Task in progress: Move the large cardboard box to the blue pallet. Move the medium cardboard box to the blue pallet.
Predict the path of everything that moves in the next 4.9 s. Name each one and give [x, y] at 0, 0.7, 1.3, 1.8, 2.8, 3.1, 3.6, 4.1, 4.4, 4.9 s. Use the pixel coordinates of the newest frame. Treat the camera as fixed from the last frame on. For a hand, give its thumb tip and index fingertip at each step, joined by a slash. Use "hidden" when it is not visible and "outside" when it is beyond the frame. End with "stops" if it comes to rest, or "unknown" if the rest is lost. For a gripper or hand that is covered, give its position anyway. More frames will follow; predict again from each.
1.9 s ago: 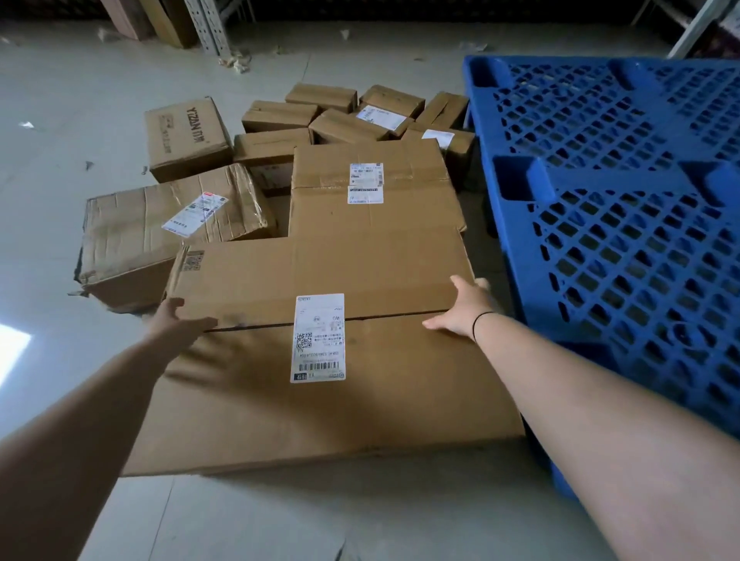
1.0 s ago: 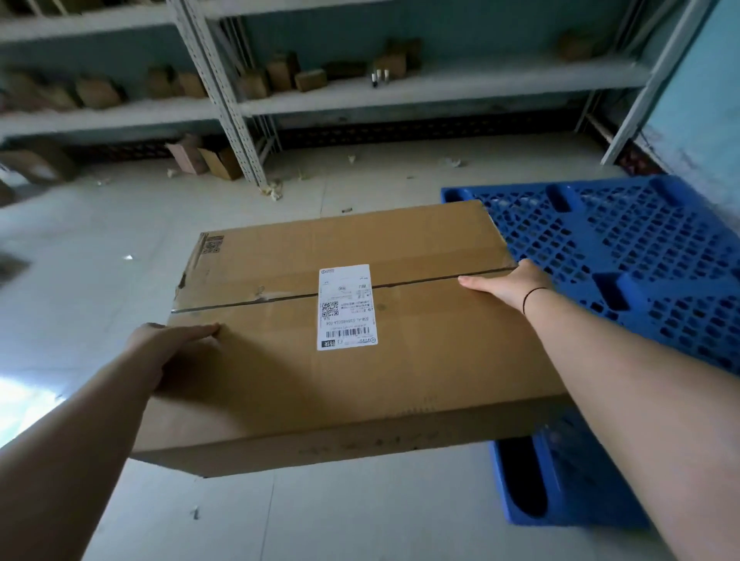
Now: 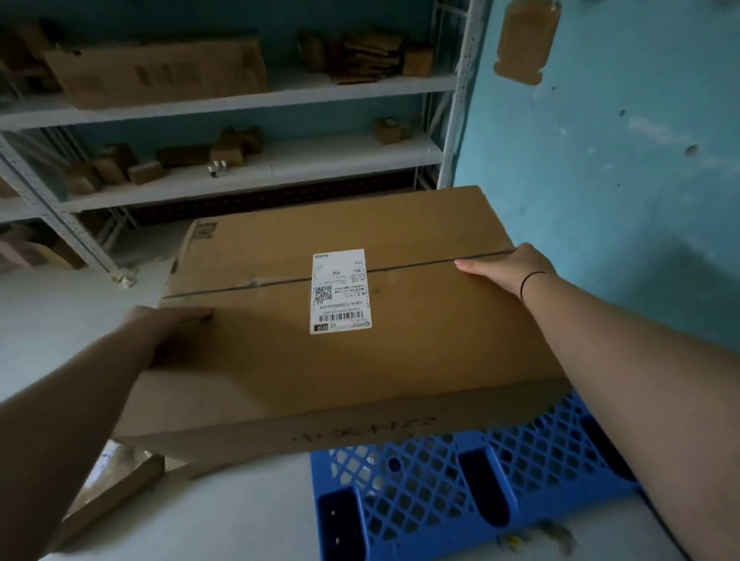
large cardboard box: [341, 315] [403, 381] [403, 407] stops
medium CHANDO cardboard box: [221, 407] [221, 407] [221, 407] [221, 407] [221, 407] [216, 411] [229, 410] [177, 342] [178, 263] [299, 222]
left hand: [215, 306]/[183, 319] [333, 381]/[315, 386] [354, 398]/[321, 392] [257, 352]/[239, 342] [148, 407]/[145, 398] [172, 420]/[158, 413] [184, 422]/[172, 430] [102, 333]/[82, 343] [97, 249]/[72, 249] [251, 208]/[232, 209]
right hand: [452, 256]/[495, 254] [460, 358]/[484, 353] [440, 378]/[467, 359] [339, 324]/[352, 296] [185, 402]/[214, 378] [223, 415]/[247, 391] [246, 410]/[279, 392] [202, 327]/[258, 308] [209, 251]/[277, 240] [328, 215]/[375, 219]

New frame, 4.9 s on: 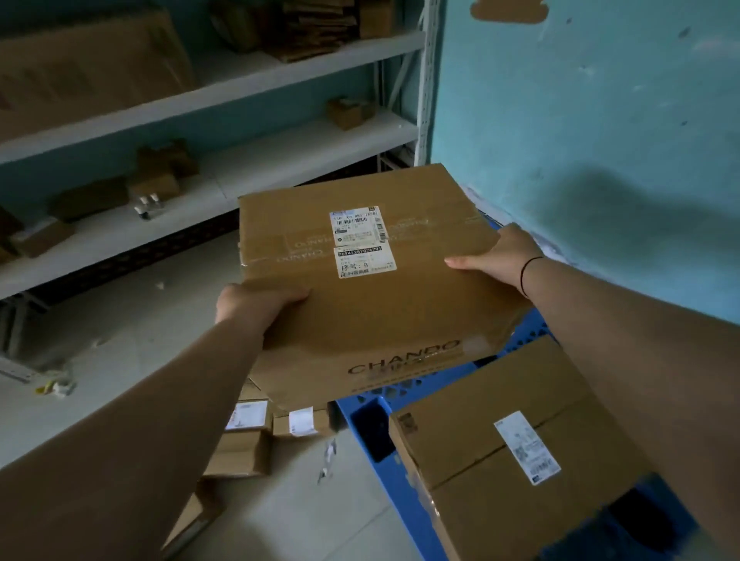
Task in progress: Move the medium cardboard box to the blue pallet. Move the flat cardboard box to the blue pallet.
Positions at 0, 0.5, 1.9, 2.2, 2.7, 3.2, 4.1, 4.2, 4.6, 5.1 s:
medium CHANDO cardboard box: [372, 275] [425, 272] [457, 322] stops
flat crumpled cardboard box: [191, 520] [191, 520] [191, 520] [191, 520] [191, 520] [191, 520] outside outside outside [137, 438]
left hand: [310, 280]/[264, 286] [393, 276]/[357, 281] [387, 298]/[367, 290] [251, 339]/[240, 325] outside outside outside outside outside [14, 472]/outside
right hand: [437, 257]/[484, 240] [466, 256]/[490, 247] [402, 296]/[412, 279] [287, 323]/[296, 296] outside/[66, 555] outside outside outside outside/[64, 550] [137, 422]/[212, 342]

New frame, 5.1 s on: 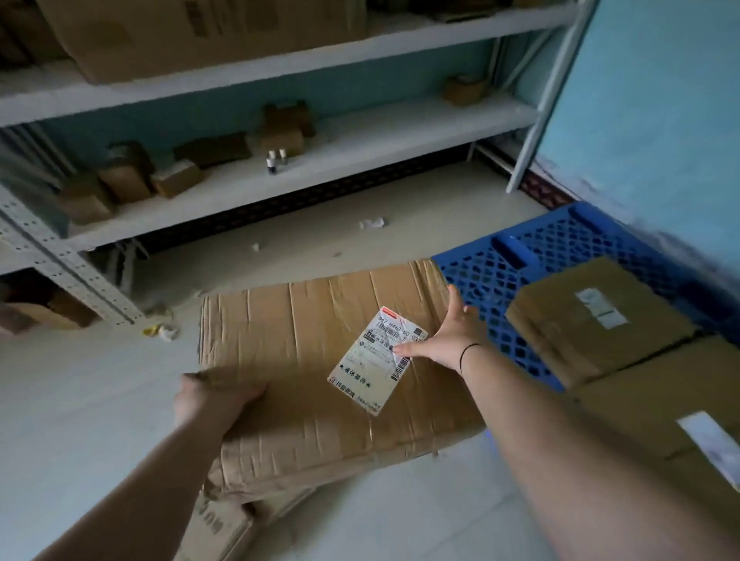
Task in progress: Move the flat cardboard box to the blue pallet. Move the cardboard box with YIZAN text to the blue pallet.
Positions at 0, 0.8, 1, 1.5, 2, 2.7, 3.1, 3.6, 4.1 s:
flat crumpled cardboard box: [335, 376] [470, 328] [488, 345] [504, 353] [515, 347] stops
YIZAN cardboard box: [214, 530] [214, 530] [214, 530] [214, 530] [214, 530] [214, 530] [214, 530] [195, 522] [168, 514]
left hand: [265, 385]/[209, 382] [440, 293]/[423, 281] [459, 309]/[444, 288] [480, 313]/[471, 290] [495, 307]/[489, 284] [383, 284]/[378, 272] [281, 433]/[270, 422] [190, 550]/outside [160, 545]/outside
right hand: [391, 351]/[452, 281] [500, 328]/[560, 340] [512, 347]/[569, 366] [515, 351]/[570, 370] [529, 347]/[583, 362] [428, 285]/[438, 266] [314, 426]/[315, 389] [227, 525]/[238, 484] [194, 517]/[210, 491]

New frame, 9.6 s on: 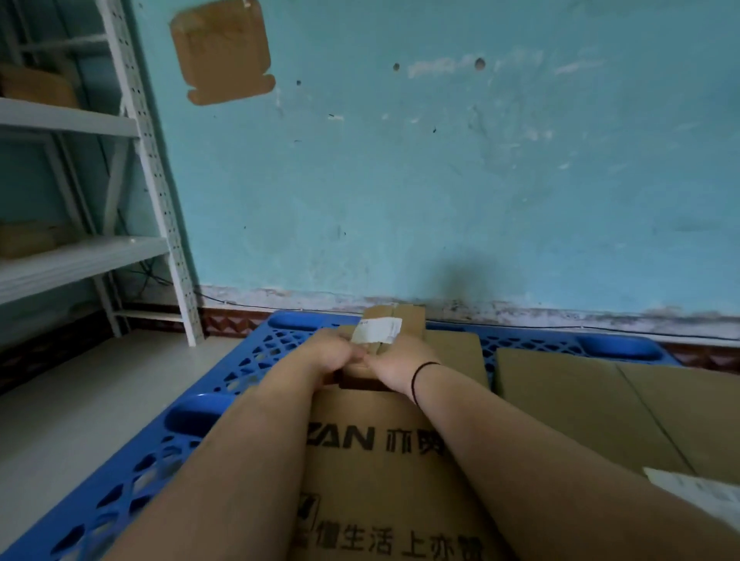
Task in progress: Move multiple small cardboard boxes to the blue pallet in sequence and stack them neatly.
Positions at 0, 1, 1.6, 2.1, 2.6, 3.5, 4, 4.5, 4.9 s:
small cardboard box with white label: [385, 333] hidden hidden [357, 353] stops
small taped cardboard box: outside outside outside hidden [352, 213] [443, 350] hidden hidden hidden

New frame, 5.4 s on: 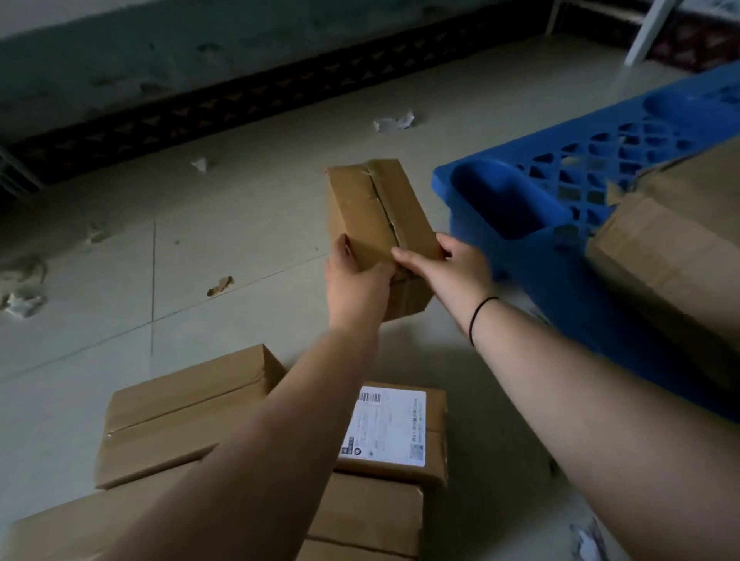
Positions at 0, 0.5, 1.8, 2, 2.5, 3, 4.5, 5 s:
small cardboard box with side label: [364, 520] [364, 520] [364, 520] [364, 520] [364, 520] outside hidden hidden

